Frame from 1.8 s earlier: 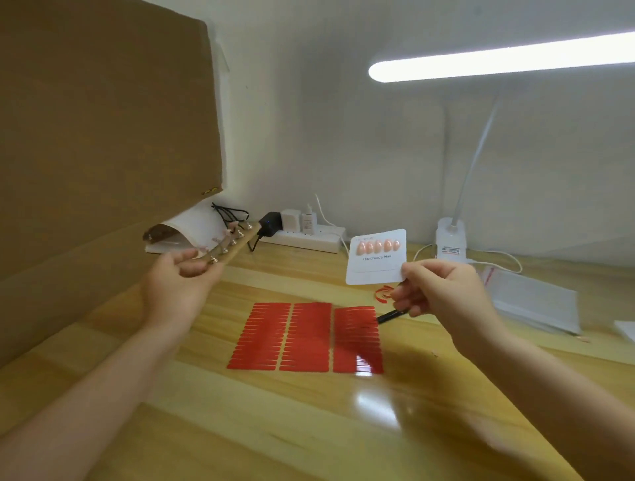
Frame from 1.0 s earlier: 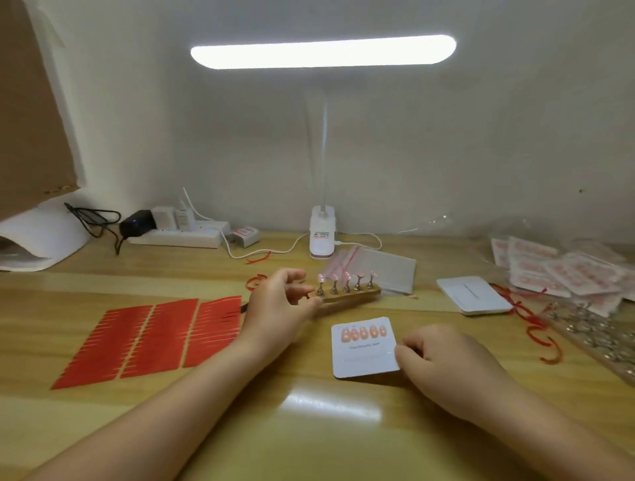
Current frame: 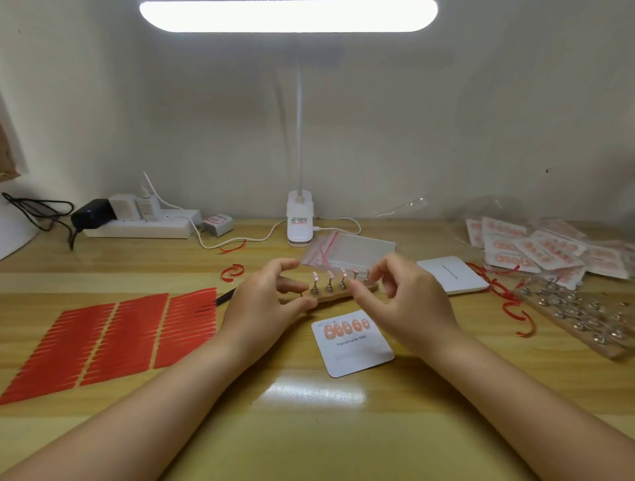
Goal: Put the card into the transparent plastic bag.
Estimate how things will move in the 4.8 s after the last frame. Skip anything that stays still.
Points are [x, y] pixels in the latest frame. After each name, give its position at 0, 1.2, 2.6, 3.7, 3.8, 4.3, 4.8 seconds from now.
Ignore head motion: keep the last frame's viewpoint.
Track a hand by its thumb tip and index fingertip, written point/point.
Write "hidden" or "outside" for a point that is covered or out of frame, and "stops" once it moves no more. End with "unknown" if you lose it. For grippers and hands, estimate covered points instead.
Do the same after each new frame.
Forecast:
white press-on nail display card: [352, 343] [352, 343] [352, 343] [352, 343] [352, 343] [356, 340] [367, 291]
narrow wooden nail stand: [338, 294] [343, 306] stops
large pink press-on nail: [315, 276] [337, 282] [317, 281] [305, 283] [306, 284] [309, 276] [316, 283]
silver metal nail holder peg: [315, 289] [337, 293] [334, 294] [323, 296] stops
left hand: [315, 299]/[301, 260] [336, 299]/[330, 254] [311, 273]/[303, 239] [296, 282]/[290, 246] [299, 281]/[294, 246] [302, 276]/[312, 270] [307, 284]/[316, 279]
right hand: [349, 282]/[371, 281] [343, 297]/[338, 294] [334, 301]/[332, 300] [333, 293]/[346, 303] [340, 319]/[355, 310] [366, 373]/[366, 309] [370, 316]/[381, 263]

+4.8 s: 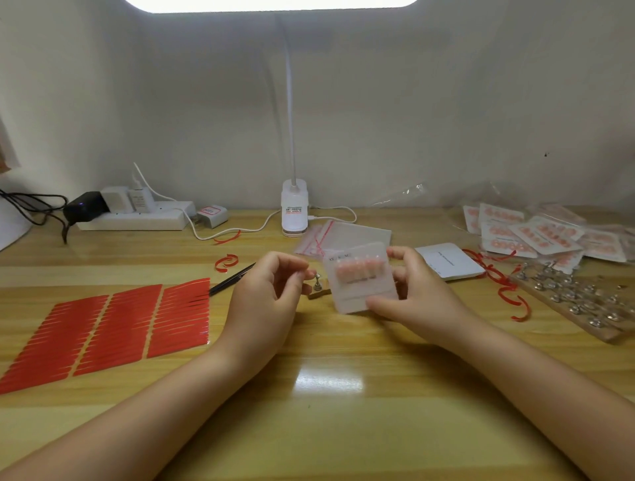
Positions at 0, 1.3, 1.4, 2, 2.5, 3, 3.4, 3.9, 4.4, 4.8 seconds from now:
white press-on nail display card: [360, 278] [358, 242] [359, 240] [359, 241] [359, 238] [348, 251] [350, 257] [349, 288] [335, 323] [340, 332]
narrow wooden nail stand: [319, 291] [319, 291] [319, 291] [319, 291] [319, 291] [319, 291] [319, 291] [319, 291] [319, 291] [346, 291]
large pink press-on nail: [309, 271] [330, 253] [332, 251] [332, 253] [333, 256] [324, 267] [328, 275] [328, 305] [316, 334] [322, 345]
left hand: [300, 272]/[308, 266] [327, 259]/[321, 257] [331, 260]/[323, 254] [325, 252]/[323, 243] [327, 244]/[305, 213] [329, 265]/[312, 233] [332, 261]/[315, 241] [334, 290]/[314, 261] [308, 283]/[299, 253] [319, 296]/[312, 255]
right hand: [363, 304]/[375, 250] [350, 278]/[348, 257] [350, 278]/[350, 258] [352, 279]/[350, 258] [353, 275]/[353, 254] [345, 285]/[339, 256] [349, 289]/[345, 263] [362, 286]/[362, 258] [344, 318]/[347, 279] [352, 304]/[344, 296]

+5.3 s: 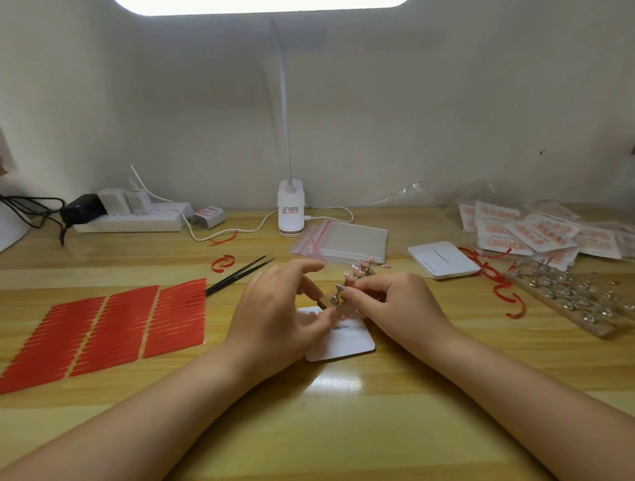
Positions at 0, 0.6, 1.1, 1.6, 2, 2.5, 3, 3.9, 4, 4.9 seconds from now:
narrow wooden nail stand: [337, 299] [337, 294] [327, 288] stops
smaller pink press-on nail: [346, 276] [349, 275] [338, 276] [331, 284] [331, 285] [331, 284] [329, 283] [323, 286] [323, 286] [329, 280]
silver metal nail holder peg: [335, 298] [320, 283] [308, 285] stops
silver metal nail holder peg: [343, 288] [350, 280] [342, 280] [335, 287] [334, 288] [335, 287] [333, 286] [326, 290] [327, 290] [333, 282]
left hand: [336, 310]/[325, 264] [315, 287]/[306, 257] [327, 285]/[318, 247] [334, 292]/[326, 258] [331, 291]/[324, 255] [328, 288]/[323, 254] [326, 283]/[320, 250] [318, 283]/[318, 259] [318, 279]/[321, 258] [337, 288]/[337, 270]
right hand: [343, 290]/[338, 290] [348, 284]/[347, 286] [346, 289]/[342, 284] [337, 295]/[332, 292] [338, 296]/[333, 290] [340, 294]/[333, 287] [339, 293]/[333, 286] [330, 299]/[324, 296] [330, 298]/[325, 295] [332, 290]/[327, 293]

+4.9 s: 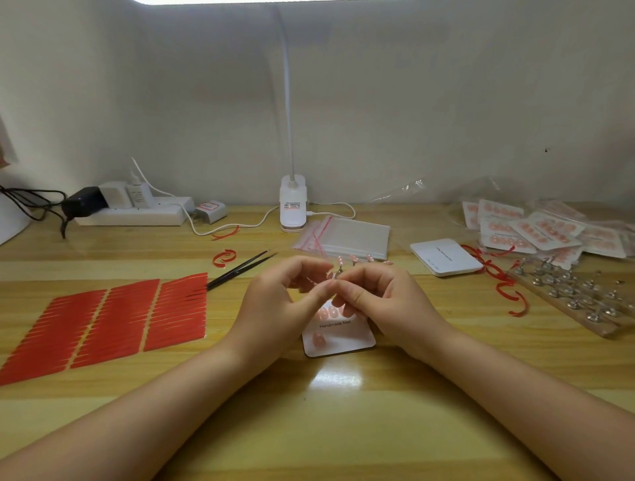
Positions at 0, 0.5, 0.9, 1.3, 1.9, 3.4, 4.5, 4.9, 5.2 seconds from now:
smaller pink press-on nail: [331, 276] [325, 276] [325, 273] [312, 264] [311, 260] [309, 268] [318, 273] [310, 265] [312, 264]
silver metal nail holder peg: [335, 277] [333, 278] [334, 277] [347, 264] [353, 265] [326, 276] hidden hidden hidden
left hand: [339, 283]/[339, 266] [321, 273]/[322, 246] [327, 271]/[313, 241] [307, 262]/[296, 244] [316, 266]/[311, 252] [312, 265]/[299, 251] [320, 277]/[302, 236] stops
right hand: [334, 286]/[329, 288] [336, 280]/[327, 290] [339, 281]/[328, 290] [350, 272]/[339, 280] [346, 275]/[342, 276] [324, 270]/[331, 275] [308, 281]/[315, 291] [312, 264]/[313, 277] [312, 265]/[315, 282]

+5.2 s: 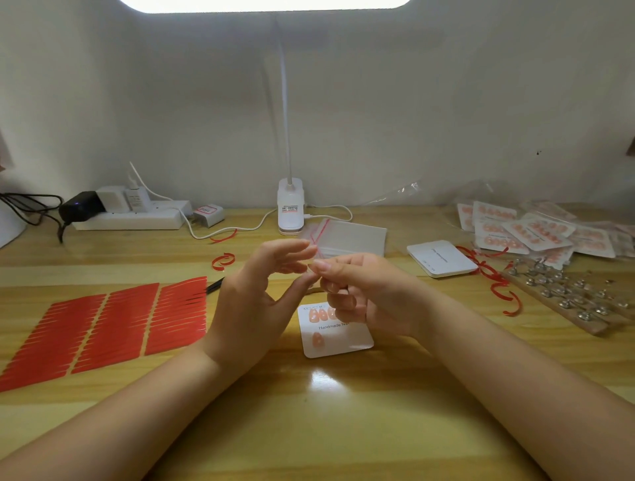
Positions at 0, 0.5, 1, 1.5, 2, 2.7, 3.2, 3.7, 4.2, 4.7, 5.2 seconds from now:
smaller pink press-on nail: [312, 267] [317, 267] [315, 264] [313, 257] [313, 255] [316, 264] [317, 266] [315, 264] [313, 260] [313, 254] [300, 246]
left hand: [317, 277]/[304, 238] [316, 275]/[305, 239] [316, 270]/[301, 234] [314, 264]/[295, 230] [316, 260]/[296, 232] [318, 271]/[307, 249] [315, 267]/[306, 252] [319, 273]/[320, 263] [314, 267]/[304, 244] [319, 260]/[303, 226] [304, 254]/[288, 216]
right hand: [311, 268]/[314, 284] [310, 265]/[318, 286] [311, 262]/[316, 281] [312, 258]/[312, 274] [318, 256]/[314, 250] [326, 262]/[327, 267] [323, 260]/[332, 267] [325, 268]/[335, 275] [324, 259]/[324, 264] [324, 257]/[323, 261] [331, 236]/[319, 245]

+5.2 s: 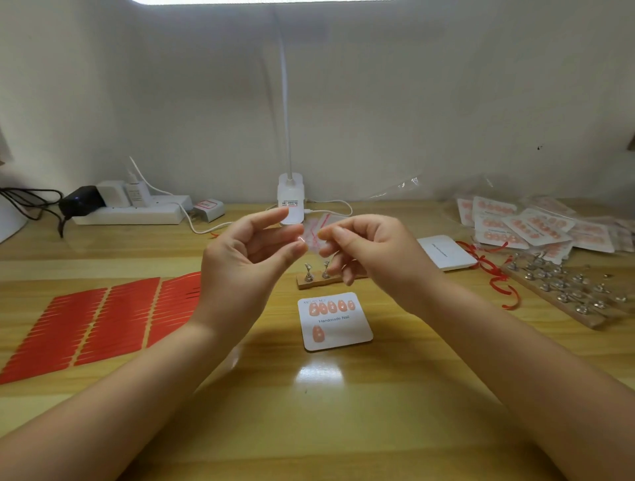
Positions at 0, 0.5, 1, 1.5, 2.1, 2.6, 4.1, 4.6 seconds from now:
white press-on nail display card: [334, 321] [334, 321] [334, 321] [334, 320] [342, 295] [354, 262] [356, 247] [352, 250]
large pink press-on nail: [319, 334] [319, 334] [319, 334] [318, 334] [327, 317] [336, 284] hidden hidden
smaller pink press-on nail: [301, 240] [304, 247] [311, 265] [311, 268] [317, 268] [307, 236] [346, 264] [342, 264]
left hand: [304, 248]/[288, 210] [307, 254]/[292, 219] [312, 269]/[305, 241] [314, 273]/[307, 247] [319, 276]/[308, 248] [303, 241]/[305, 231] [330, 267]/[333, 257] [341, 266]/[334, 240]
right hand: [332, 230]/[319, 239] [363, 246]/[364, 251] [377, 257]/[385, 285] [332, 343]/[340, 283] [337, 315]/[354, 251] [352, 270]/[349, 245] [359, 250]/[340, 246] [357, 252]/[339, 247]

